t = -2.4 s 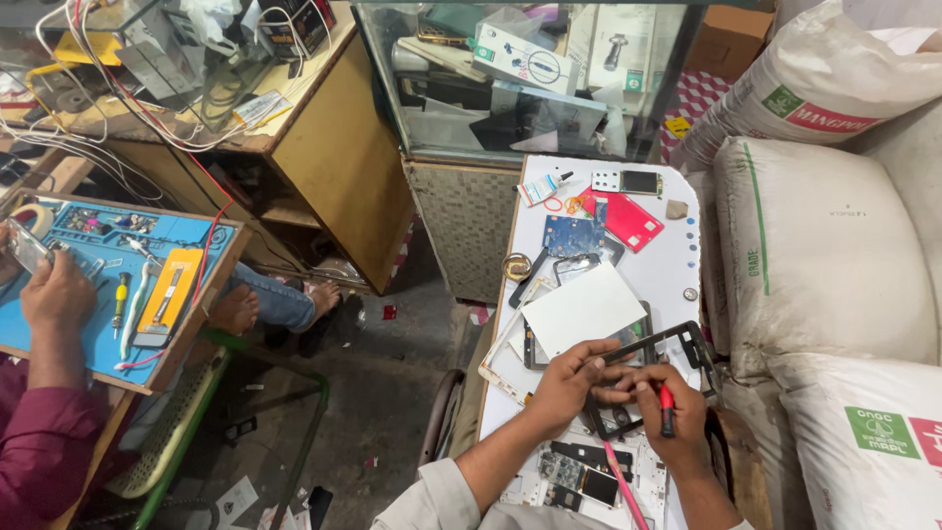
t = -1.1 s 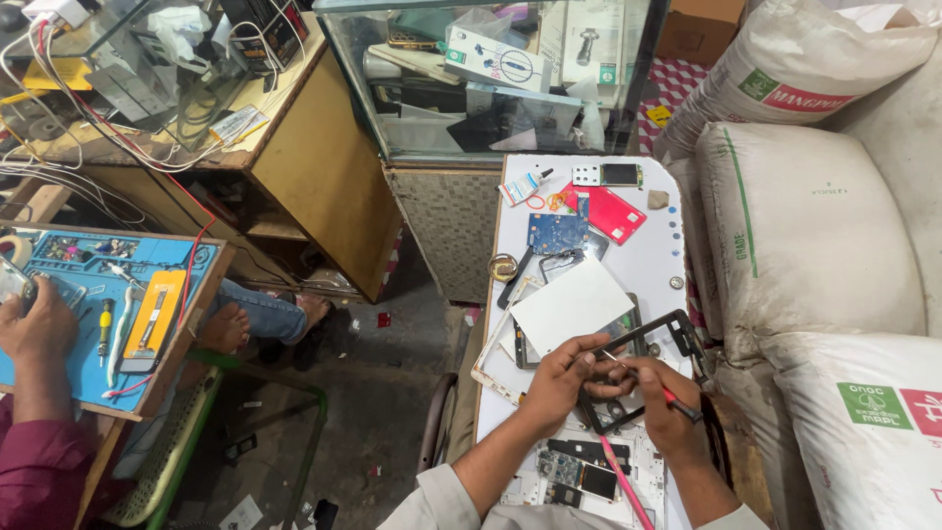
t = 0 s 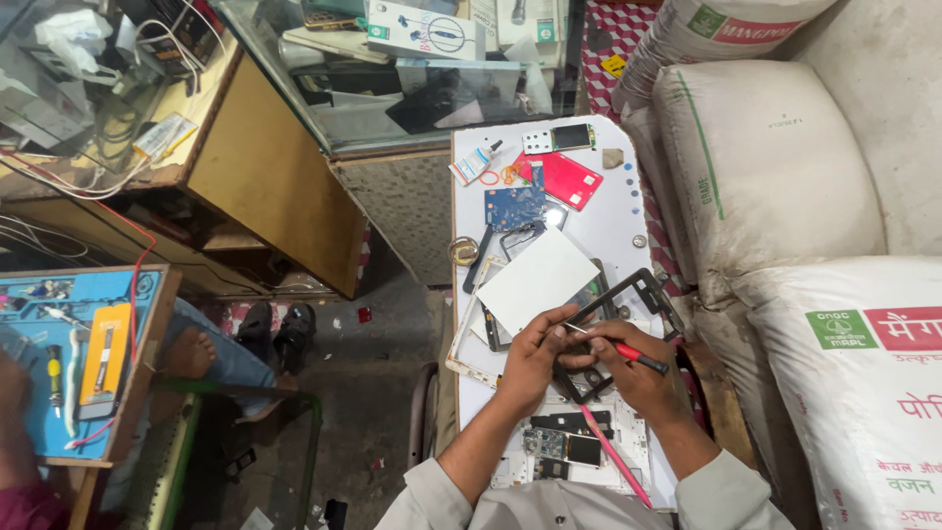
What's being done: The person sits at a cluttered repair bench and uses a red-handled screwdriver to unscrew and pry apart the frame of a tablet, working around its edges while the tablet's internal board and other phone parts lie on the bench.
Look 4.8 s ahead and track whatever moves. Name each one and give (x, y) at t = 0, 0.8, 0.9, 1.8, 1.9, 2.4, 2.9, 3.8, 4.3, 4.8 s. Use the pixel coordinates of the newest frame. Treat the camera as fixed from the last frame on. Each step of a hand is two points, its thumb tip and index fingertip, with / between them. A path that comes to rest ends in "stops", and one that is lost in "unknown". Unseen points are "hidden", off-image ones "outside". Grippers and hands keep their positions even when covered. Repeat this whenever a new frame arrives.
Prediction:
red-handled screwdriver: (624, 350) (624, 357) (626, 359) (616, 364) (615, 364) (617, 363) (620, 360) (625, 358) (652, 351) (642, 351)
right hand: (595, 342)/(587, 333) (591, 347)/(594, 334) (592, 347)/(594, 335) (585, 352)/(583, 340) (585, 351)/(583, 339) (587, 352)/(584, 337) (592, 352)/(590, 337) (590, 344)/(590, 318) (644, 346)/(620, 308) (644, 345)/(604, 317)

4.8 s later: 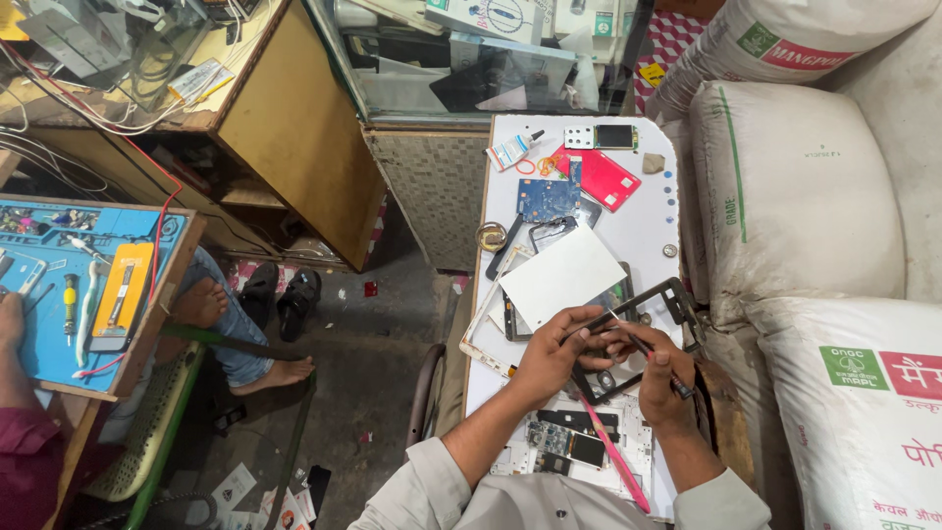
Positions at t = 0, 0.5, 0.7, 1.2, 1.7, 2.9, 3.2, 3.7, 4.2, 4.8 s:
right hand: (661, 354)/(620, 322) (653, 348)/(618, 322) (652, 348)/(617, 322) (641, 339)/(618, 322) (638, 337)/(616, 323) (636, 340)/(615, 324) (624, 341)/(627, 318) (630, 343)/(631, 336) (624, 344)/(627, 334) (621, 344)/(624, 337)

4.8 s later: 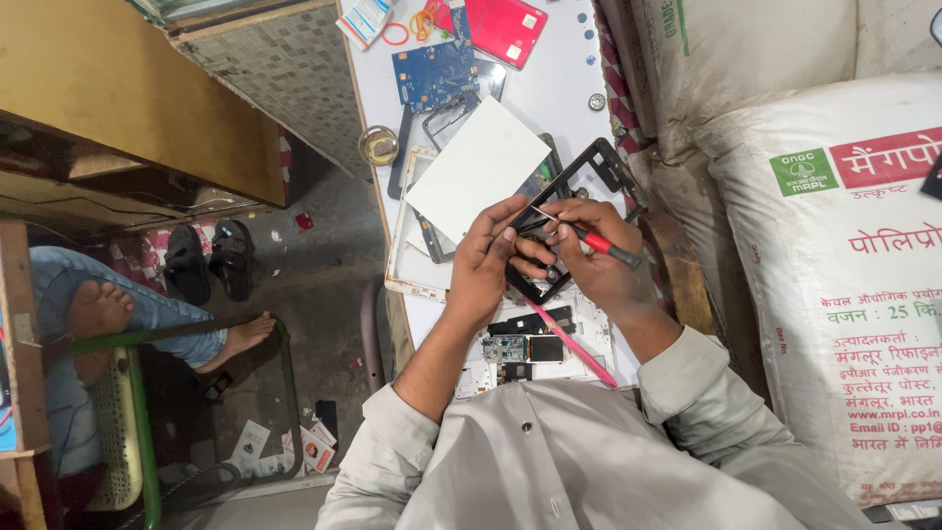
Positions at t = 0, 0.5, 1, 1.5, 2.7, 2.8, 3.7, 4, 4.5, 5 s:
red-handled screwdriver: (592, 238) (589, 242) (598, 237) (594, 238) (594, 234) (592, 237) (597, 235) (593, 235) (588, 241) (608, 225)
right hand: (562, 227)/(564, 218) (557, 230)/(560, 223) (567, 225)/(569, 214) (563, 224)/(565, 217) (566, 224)/(564, 217) (563, 225)/(563, 218) (568, 223)/(569, 215) (562, 226)/(564, 221) (558, 231)/(559, 223) (581, 226)/(565, 198)

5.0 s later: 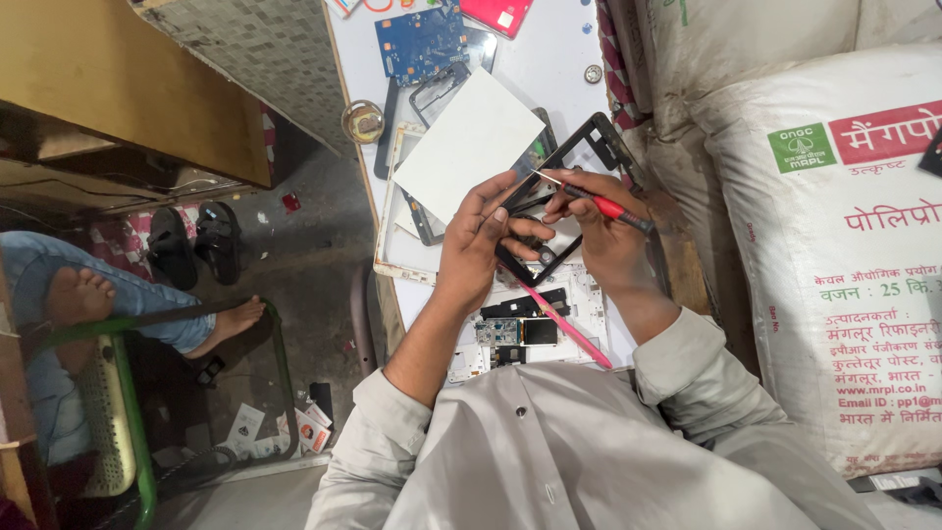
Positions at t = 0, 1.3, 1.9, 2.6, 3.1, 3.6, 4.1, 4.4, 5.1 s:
red-handled screwdriver: (603, 205) (681, 194) (724, 187) (677, 178) (676, 178) (677, 177) (675, 177) (675, 177) (666, 174)
left hand: (500, 206)/(511, 178) (495, 206)/(504, 179) (484, 206)/(493, 179) stops
right hand: (576, 206)/(559, 177) (691, 178)/(649, 157) (734, 168)/(699, 151) (693, 153)/(658, 148) (692, 151)/(658, 148) (694, 150)/(662, 145) (690, 148)/(658, 145) (686, 149)/(655, 146) (674, 146)/(644, 144)

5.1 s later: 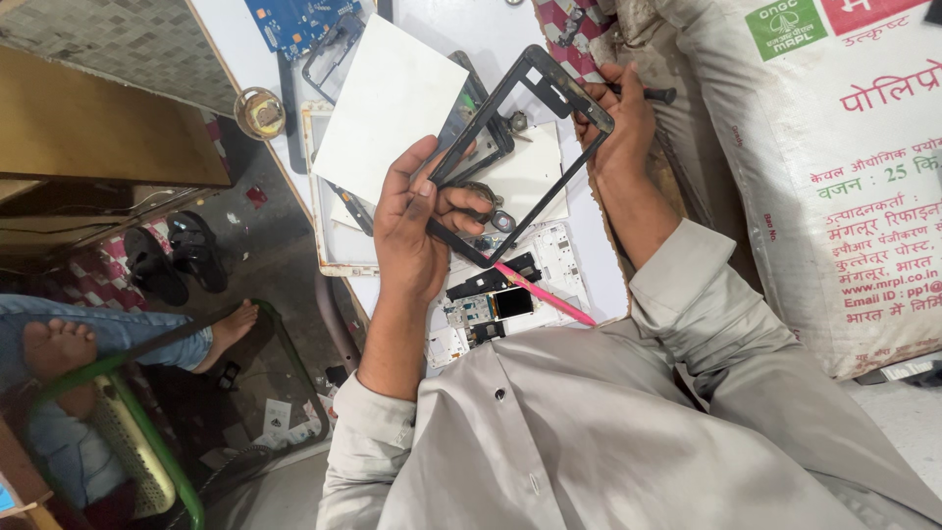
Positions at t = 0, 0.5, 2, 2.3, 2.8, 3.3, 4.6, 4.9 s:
red-handled screwdriver: (633, 91) (639, 119) (577, 122) (575, 123) (568, 131) (549, 160) (554, 146) (556, 149)
right hand: (636, 56)/(604, 60) (623, 96)/(583, 91) (546, 116)/(538, 108) (544, 118)/(536, 108) (535, 132)/(528, 118) (520, 145)/(506, 130) (529, 139)/(514, 120) (525, 144)/(512, 127)

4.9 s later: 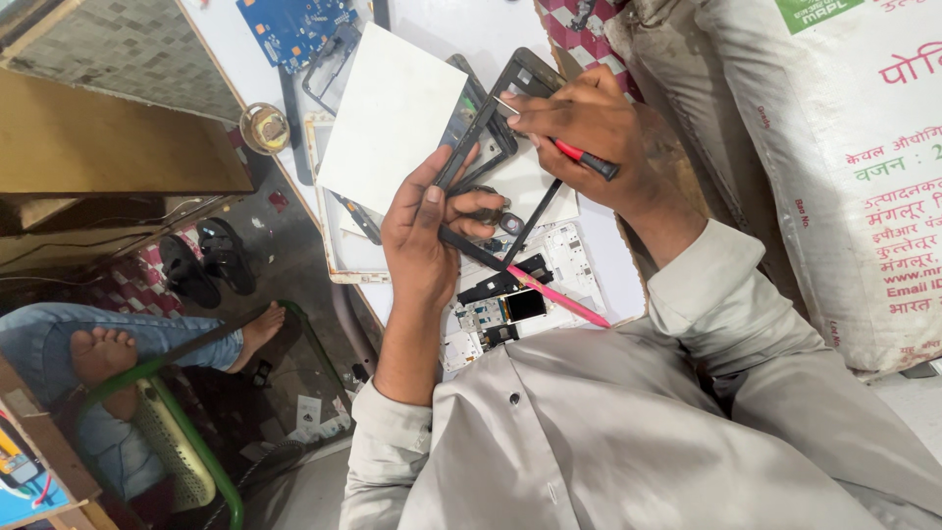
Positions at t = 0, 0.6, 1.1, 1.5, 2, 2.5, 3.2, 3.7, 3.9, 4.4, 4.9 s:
black tablet frame: (512, 158) (511, 160) (509, 160) (518, 168) (526, 182) (430, 175) (388, 174) (418, 106) (417, 96) (426, 90) (466, 100)
red-handled screwdriver: (564, 146) (564, 147) (577, 145) (644, 92) (634, 97) (599, 126) (559, 193) (554, 198) (562, 204) (552, 191) (557, 200)
left hand: (432, 185)/(448, 151) (433, 184)/(448, 149) (430, 187)/(444, 151) (427, 196)/(444, 172) (432, 202)/(441, 173) (484, 226)/(460, 155) (427, 196)/(477, 163) (483, 205)/(468, 154) (449, 196)/(452, 142) (460, 183)/(455, 140) (453, 178)/(463, 142)
right hand: (532, 142)/(518, 126) (533, 146)/(518, 134) (541, 145)/(532, 136) (625, 108)/(612, 52) (574, 110)/(584, 86) (548, 140)/(550, 113) (513, 209)/(521, 201) (509, 202)/(512, 195) (537, 205)/(515, 185) (519, 179)/(510, 162) (517, 188)/(513, 182)

